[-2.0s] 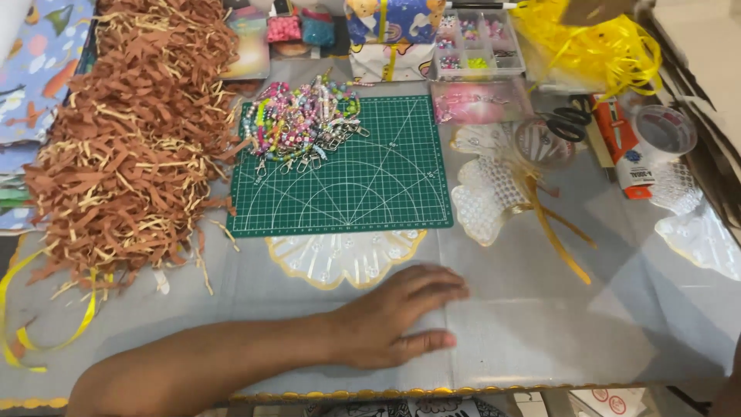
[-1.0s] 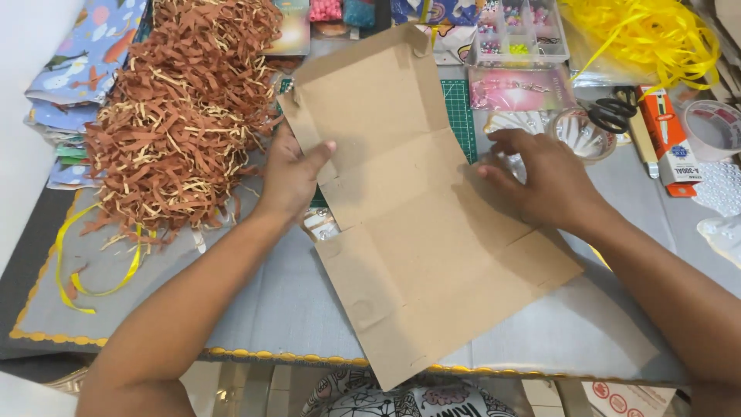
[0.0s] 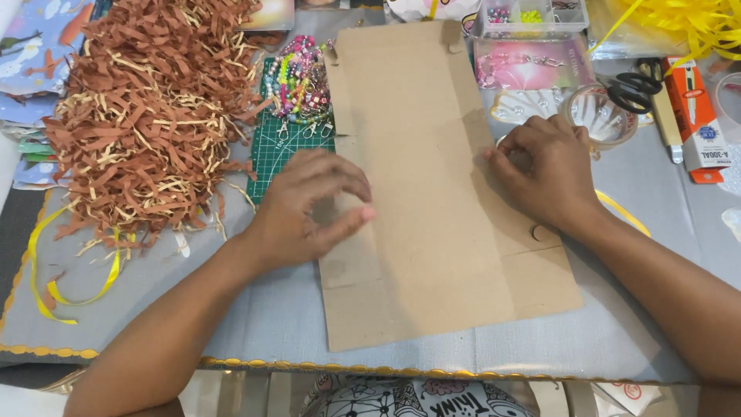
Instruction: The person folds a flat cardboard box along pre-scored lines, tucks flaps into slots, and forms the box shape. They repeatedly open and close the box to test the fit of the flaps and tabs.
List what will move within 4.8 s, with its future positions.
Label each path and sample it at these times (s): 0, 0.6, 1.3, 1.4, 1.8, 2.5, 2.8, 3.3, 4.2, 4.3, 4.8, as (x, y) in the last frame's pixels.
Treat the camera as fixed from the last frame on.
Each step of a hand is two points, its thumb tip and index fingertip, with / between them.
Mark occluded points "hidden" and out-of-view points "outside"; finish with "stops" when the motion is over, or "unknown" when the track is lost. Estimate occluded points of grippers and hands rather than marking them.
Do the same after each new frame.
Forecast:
brown cardboard box blank: (426, 191) (417, 173) (415, 151) (411, 151) (413, 159) (412, 154) (415, 152) (412, 167) (414, 206) (391, 197) (386, 194)
left hand: (372, 220)/(372, 205) (397, 318)/(401, 271) (368, 246)/(391, 218) (395, 264)/(419, 248) (441, 354)/(420, 257) (368, 338)/(343, 269) (356, 277)/(323, 249) (382, 337)/(393, 308) (287, 184)/(284, 209) (278, 218)/(275, 240) (365, 334)/(378, 278)
right hand: (488, 154)/(502, 163) (504, 335)/(464, 236) (485, 226)/(505, 187) (482, 228)/(480, 197) (457, 282)/(462, 279) (553, 277)/(521, 244) (546, 251)/(537, 250) (498, 264)/(486, 234) (561, 279)/(564, 281) (558, 239)/(561, 244) (562, 286)/(512, 234)

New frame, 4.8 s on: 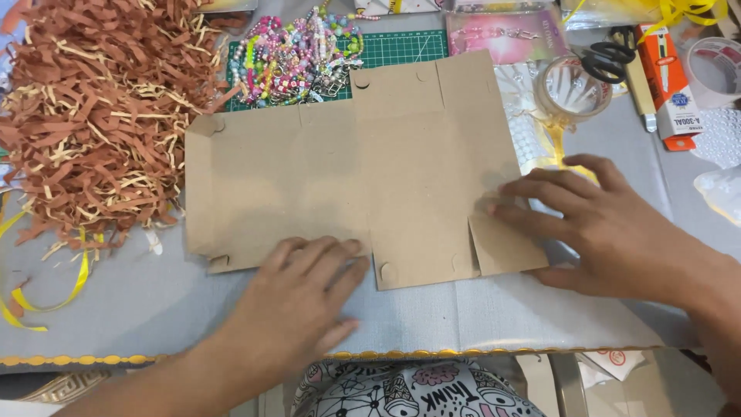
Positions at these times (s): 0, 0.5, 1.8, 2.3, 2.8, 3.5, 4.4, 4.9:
brown cardboard box blank: (365, 176) (354, 169) (353, 156) (354, 156) (351, 154) (356, 149) (356, 153) (368, 149)
left hand: (351, 319)/(361, 262) (416, 295)/(419, 237) (392, 242)/(419, 209) (373, 276)/(390, 216) (331, 226)/(348, 201) (342, 223)/(342, 220) (286, 270)/(307, 193) (298, 220)/(306, 217)
right hand: (543, 259)/(493, 209) (506, 199)/(502, 173) (477, 229)/(439, 211) (555, 221)/(476, 219) (473, 243)/(487, 205) (411, 225)/(358, 219) (385, 238)/(360, 226) (366, 249)/(338, 224)

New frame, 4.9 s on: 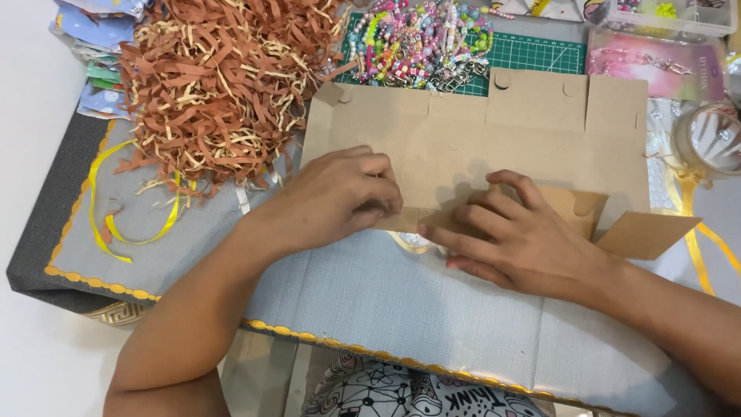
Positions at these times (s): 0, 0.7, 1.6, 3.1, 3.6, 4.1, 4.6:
brown cardboard box blank: (477, 160) (480, 162) (483, 160) (464, 183) (470, 203) (469, 206) (466, 190)
left hand: (382, 215)/(391, 213) (341, 230)/(362, 187) (305, 228)/(322, 140) (504, 127)/(507, 69) (515, 133)/(503, 100) (530, 125)/(517, 107) (517, 125)/(521, 89)
right hand: (450, 262)/(427, 230) (438, 255)/(408, 225) (451, 263)/(410, 234) (669, 168)/(656, 170) (439, 29)/(441, 27) (306, 11)/(301, 21) (623, 150)/(617, 96)

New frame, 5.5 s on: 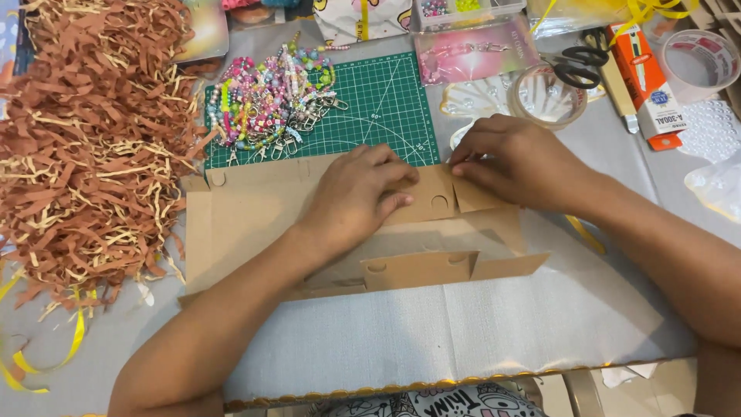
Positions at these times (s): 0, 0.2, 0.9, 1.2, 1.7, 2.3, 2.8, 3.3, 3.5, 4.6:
brown cardboard box blank: (361, 237) (363, 235) (360, 230) (360, 227) (366, 229) (396, 218) (399, 226) (383, 235) stops
left hand: (411, 198)/(414, 181) (414, 200)/(415, 190) (378, 215)/(354, 213) (381, 218)/(348, 207) (390, 219)/(360, 199) (327, 179)/(321, 141) (318, 191)/(324, 168) (322, 211)/(322, 204) (317, 209)/(322, 202) (310, 212)/(322, 208)
right hand: (455, 172)/(457, 162) (443, 176)/(433, 170) (498, 165)/(493, 174) (499, 166)/(498, 166) (451, 179)/(456, 162) (482, 157)/(460, 151) (476, 164)/(448, 147) (382, 186)/(365, 161) (374, 195)/(366, 182) (387, 198)/(378, 199)

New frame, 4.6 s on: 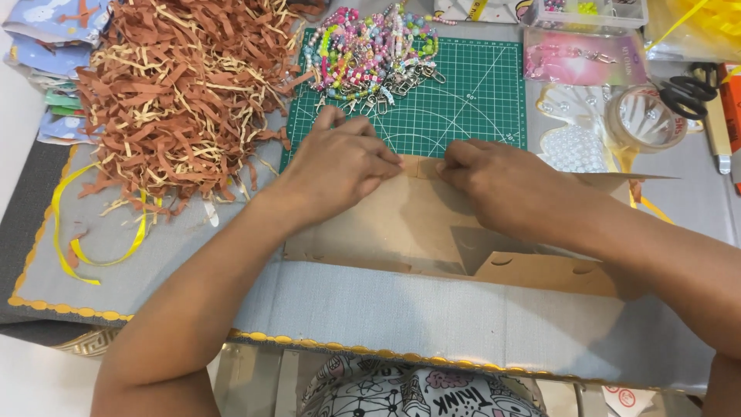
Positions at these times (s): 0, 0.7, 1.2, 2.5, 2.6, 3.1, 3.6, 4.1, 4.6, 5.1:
brown cardboard box blank: (449, 220) (459, 216) (458, 216) (457, 220) (457, 217) (466, 222) (461, 227) (454, 226) (445, 217) (451, 202)
left hand: (387, 175)/(397, 175) (368, 157)/(372, 148) (346, 157)/(346, 150) (297, 156)/(309, 147) (292, 156)/(309, 147) (358, 162)/(368, 142) (352, 175)/(357, 163) (341, 180)/(350, 155) (403, 150)/(403, 155) (421, 142)/(398, 151)
right hand: (467, 180)/(452, 180) (407, 153)/(407, 146) (402, 156)/(414, 148) (412, 166)/(392, 156) (432, 171)/(403, 143) (578, 197)/(564, 190) (549, 182)/(569, 184) (443, 168)/(443, 174) (431, 158)/(436, 158) (451, 126)/(486, 141)

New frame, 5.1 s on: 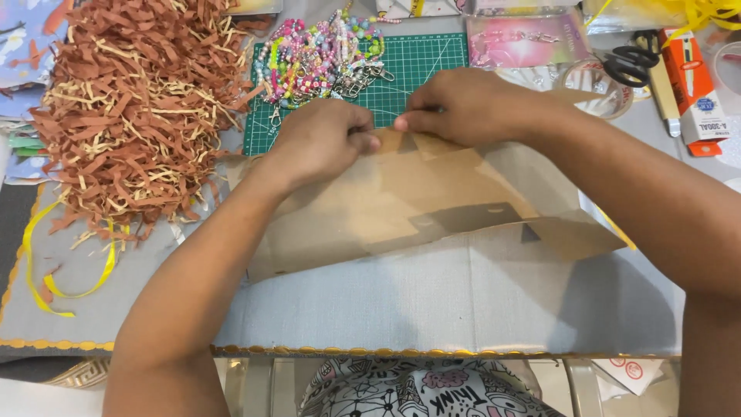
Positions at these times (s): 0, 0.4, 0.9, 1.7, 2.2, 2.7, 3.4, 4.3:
brown cardboard box blank: (411, 195) (402, 207) (404, 205) (374, 204) (369, 202) (369, 195) (402, 203) (405, 202)
left hand: (375, 139)/(352, 150) (407, 132)/(403, 140) (400, 135)/(383, 150) (452, 88)/(431, 97) (437, 79)/(416, 100) (400, 105)/(391, 108) (388, 109)/(378, 117) (339, 78)/(328, 67)
right hand: (400, 121)/(437, 131) (443, 138)/(449, 139) (510, 54)/(504, 94) (463, 89)/(462, 83) (461, 55)/(471, 83) (463, 45)/(473, 61) (501, 67)/(509, 65) (522, 29)/(483, 47)

